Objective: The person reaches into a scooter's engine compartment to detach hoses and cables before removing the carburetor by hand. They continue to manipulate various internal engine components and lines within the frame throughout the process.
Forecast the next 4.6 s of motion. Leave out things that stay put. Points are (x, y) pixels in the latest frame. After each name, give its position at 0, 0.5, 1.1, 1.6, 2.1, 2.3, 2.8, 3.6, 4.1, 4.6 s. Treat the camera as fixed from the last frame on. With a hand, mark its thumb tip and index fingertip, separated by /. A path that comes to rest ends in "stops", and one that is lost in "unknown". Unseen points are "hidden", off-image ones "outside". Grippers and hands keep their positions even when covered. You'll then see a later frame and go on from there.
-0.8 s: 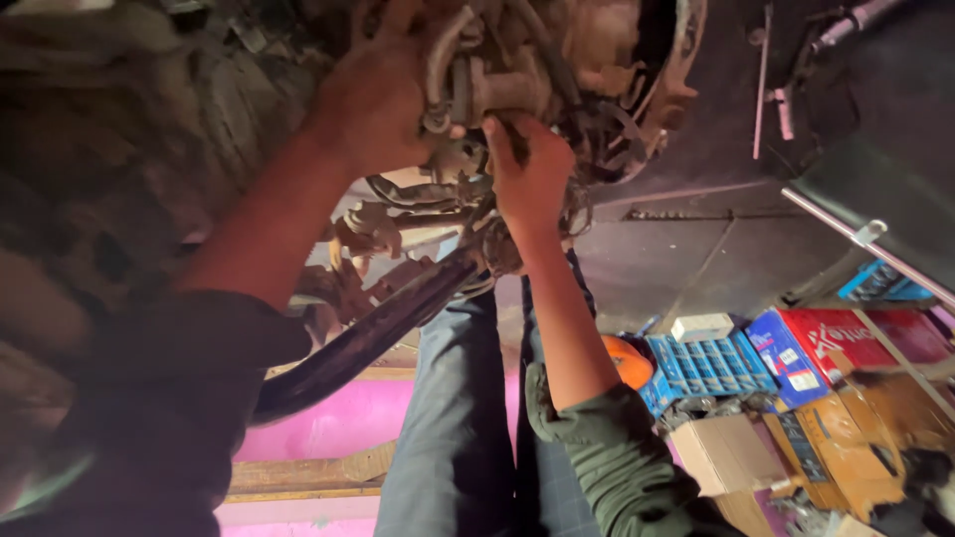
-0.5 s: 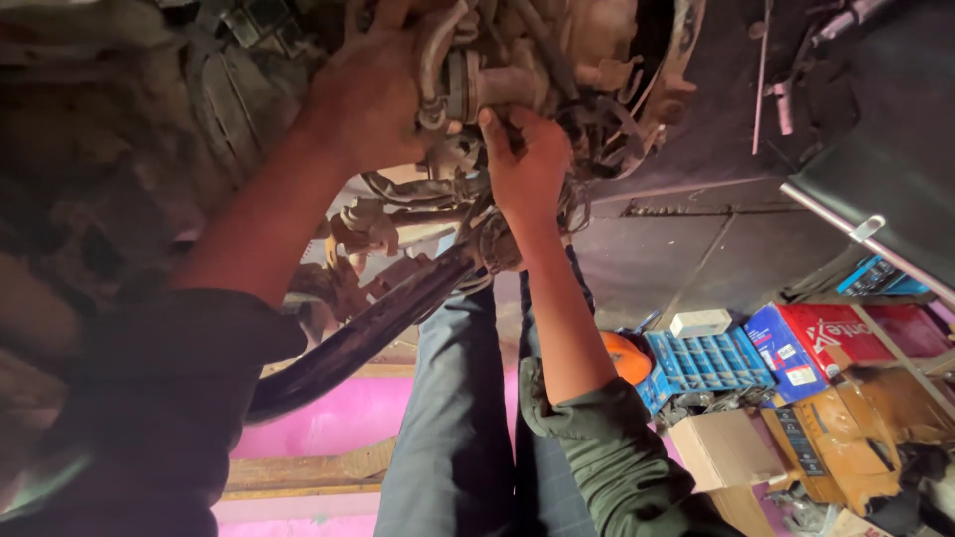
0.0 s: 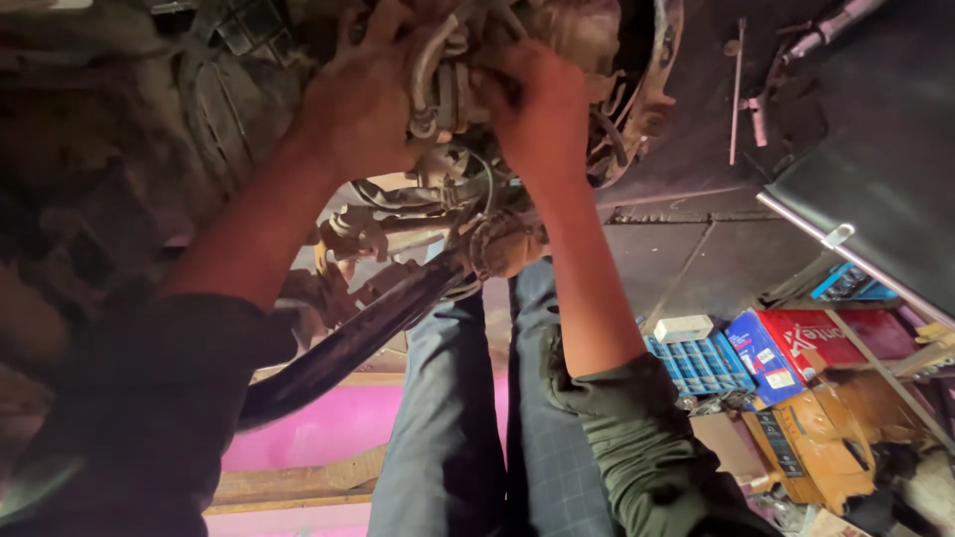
metal carburetor with curved pipe: (466, 92) (456, 90) (457, 91) (450, 92) (450, 96) (448, 89) (446, 94) (392, 80) (395, 64) (407, 62)
left hand: (437, 150)/(444, 18) (430, 161)/(442, 12) (432, 152)/(445, 25) (425, 149)/(437, 25) (424, 150)/(433, 29) (424, 148)/(432, 42) (424, 146)/(425, 40) (404, 134)/(391, 77) (407, 49)/(392, 35) (423, 95)/(403, 33)
right hand: (482, 79)/(489, 60) (470, 72)/(474, 59) (473, 76)/(474, 53) (467, 76)/(469, 59) (468, 68)/(474, 52) (467, 68)/(474, 54) (461, 72)/(471, 60) (403, 133)/(407, 111) (381, 131)/(398, 121) (396, 136)/(394, 109)

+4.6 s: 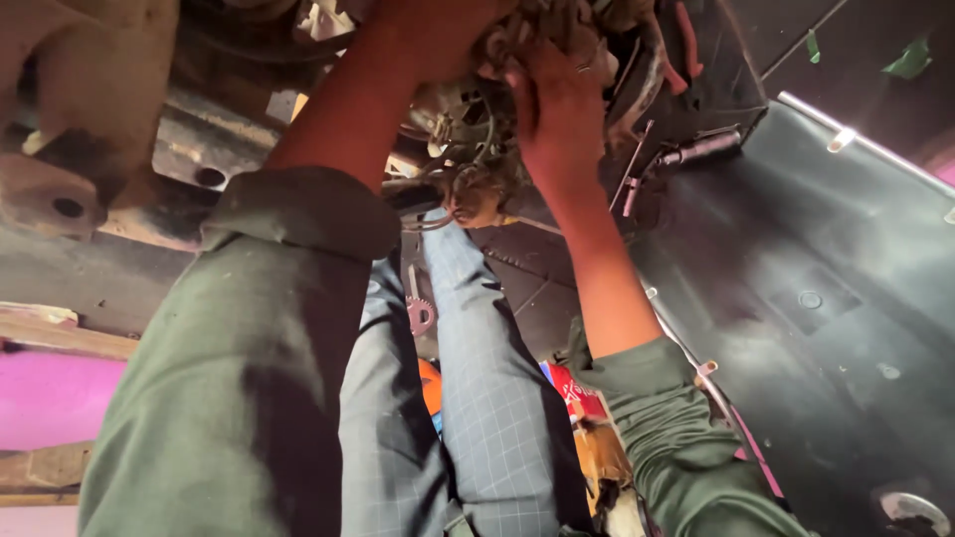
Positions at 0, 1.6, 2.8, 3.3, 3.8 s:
metal carburetor with curved pipe: (525, 33) (528, 24) (530, 69) (507, 39) (490, 37)
left hand: (487, 68)/(505, 11) (471, 68)/(482, 31) (483, 57)/(497, 54) (475, 48)/(487, 27) (471, 3)/(471, 22)
right hand: (515, 82)/(527, 60) (480, 67)/(494, 69) (538, 117)/(557, 83) (497, 83)/(500, 62) (479, 82)/(488, 69)

